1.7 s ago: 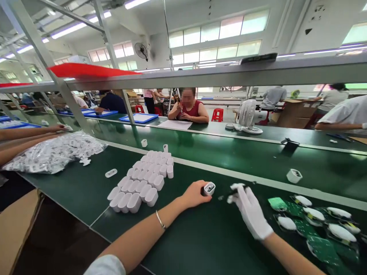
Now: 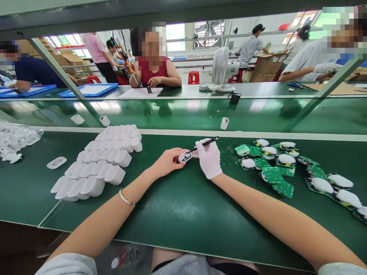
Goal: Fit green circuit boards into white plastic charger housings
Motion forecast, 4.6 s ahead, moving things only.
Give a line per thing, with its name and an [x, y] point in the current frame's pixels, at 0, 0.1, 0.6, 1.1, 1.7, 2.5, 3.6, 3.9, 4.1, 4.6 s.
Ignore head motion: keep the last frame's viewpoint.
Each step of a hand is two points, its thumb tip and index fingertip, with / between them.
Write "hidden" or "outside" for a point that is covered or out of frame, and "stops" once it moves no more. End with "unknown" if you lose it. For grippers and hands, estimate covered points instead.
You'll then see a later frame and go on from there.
white plastic charger housing: [185, 157] [184, 158] [184, 158] [185, 161] [183, 158] [222, 120] [206, 125] stops
white plastic charger housing: hidden hidden hidden hidden hidden hidden [169, 145] [173, 147] [175, 148] [195, 166]
black tweezers: [204, 144] [207, 144] [202, 145] [202, 146] [206, 145] [217, 161] stops
green circuit board with white cap: hidden hidden hidden hidden hidden hidden [235, 159] [228, 176] [228, 188] [221, 177]
left hand: [184, 164]/[190, 155] [183, 164]/[191, 155] [183, 164]/[191, 156] [184, 166]/[193, 159] [186, 167]/[187, 157] [157, 146]/[159, 142] [174, 149]/[165, 135] [179, 153]/[171, 138] [181, 154]/[173, 139] [195, 176]/[199, 153]
right hand: [196, 141]/[201, 143] [199, 141]/[203, 142] [194, 143]/[198, 144] [192, 145]/[197, 145] [204, 149]/[205, 149] [219, 122]/[219, 121] [230, 164]/[234, 149] [225, 165]/[239, 177] [228, 181]/[225, 168] [219, 185]/[220, 176]

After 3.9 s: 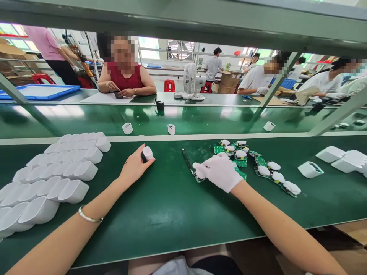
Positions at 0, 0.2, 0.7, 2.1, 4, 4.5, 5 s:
white plastic charger housing: [147, 154] [149, 155] [169, 169] [173, 177] hidden hidden [179, 179]
black tweezers: [187, 160] [187, 160] [187, 160] [187, 160] [197, 152] [194, 163] [195, 166]
green circuit board with white cap: [199, 174] [199, 184] [193, 176] [179, 178] hidden hidden [178, 179]
left hand: [153, 159]/[145, 145] [156, 160]/[147, 145] [169, 179]/[172, 156] [171, 180]/[180, 164] unknown
right hand: [196, 165]/[208, 173] [198, 178]/[196, 167] [192, 184]/[192, 175] [183, 182]/[176, 177] [197, 159]/[197, 156] [195, 153]/[197, 159] [193, 162]/[189, 164]

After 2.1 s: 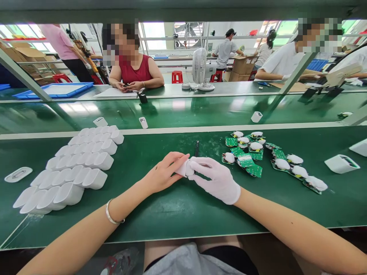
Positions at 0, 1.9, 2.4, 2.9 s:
black tweezers: [197, 149] [208, 144] [205, 155] [205, 158]
right hand: [194, 173]/[186, 168] [208, 151]/[207, 148] [205, 144]/[207, 150] [204, 153]/[199, 156]

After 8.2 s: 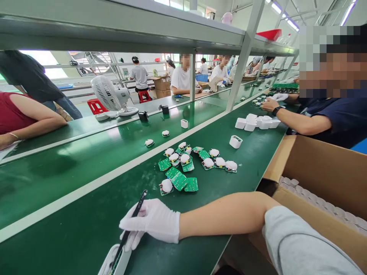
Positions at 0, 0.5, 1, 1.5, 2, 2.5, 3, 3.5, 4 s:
white plastic charger housing: [115, 261] [115, 261] [115, 261] [117, 264] [116, 267] [116, 265] [115, 267] [113, 268] [110, 274]
black tweezers: [131, 225] [127, 231] [127, 226] [130, 219] [125, 227] [124, 226] [128, 222] [139, 203] [136, 210]
right hand: [118, 230]/[120, 227] [116, 236]/[118, 234] [117, 221]/[125, 221] [113, 224]/[126, 216] [107, 235]/[122, 225] [107, 232]/[122, 223] [112, 224]/[120, 223] [126, 201]/[135, 199] [121, 211]/[129, 205]

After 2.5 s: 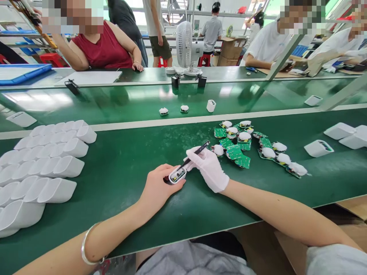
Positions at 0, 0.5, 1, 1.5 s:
black tweezers: [194, 155] [196, 155] [204, 147] [201, 151]
right hand: [187, 152]/[189, 153] [189, 149]/[190, 152] [198, 140]/[201, 143] [194, 145]/[194, 145]

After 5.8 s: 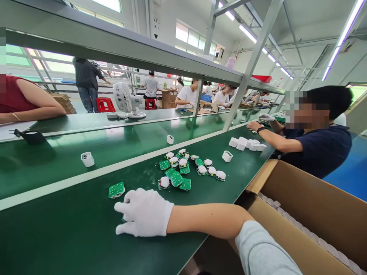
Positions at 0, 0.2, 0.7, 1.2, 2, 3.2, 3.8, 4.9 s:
white plastic charger housing: hidden hidden [78, 217] [94, 225] [91, 237] [87, 238] [98, 241] [111, 237]
black tweezers: hidden hidden hidden hidden hidden hidden [129, 202] [133, 195]
green circuit board with white cap: hidden [125, 225] [125, 218] [124, 216] [104, 229] [99, 234] [102, 239] [111, 237]
right hand: [112, 236]/[125, 217] [121, 238]/[124, 229] [126, 228]/[116, 202] [129, 223]/[123, 206] [112, 233]/[101, 229] [117, 231]/[86, 232] [100, 240]/[103, 204] [122, 199]/[129, 200]

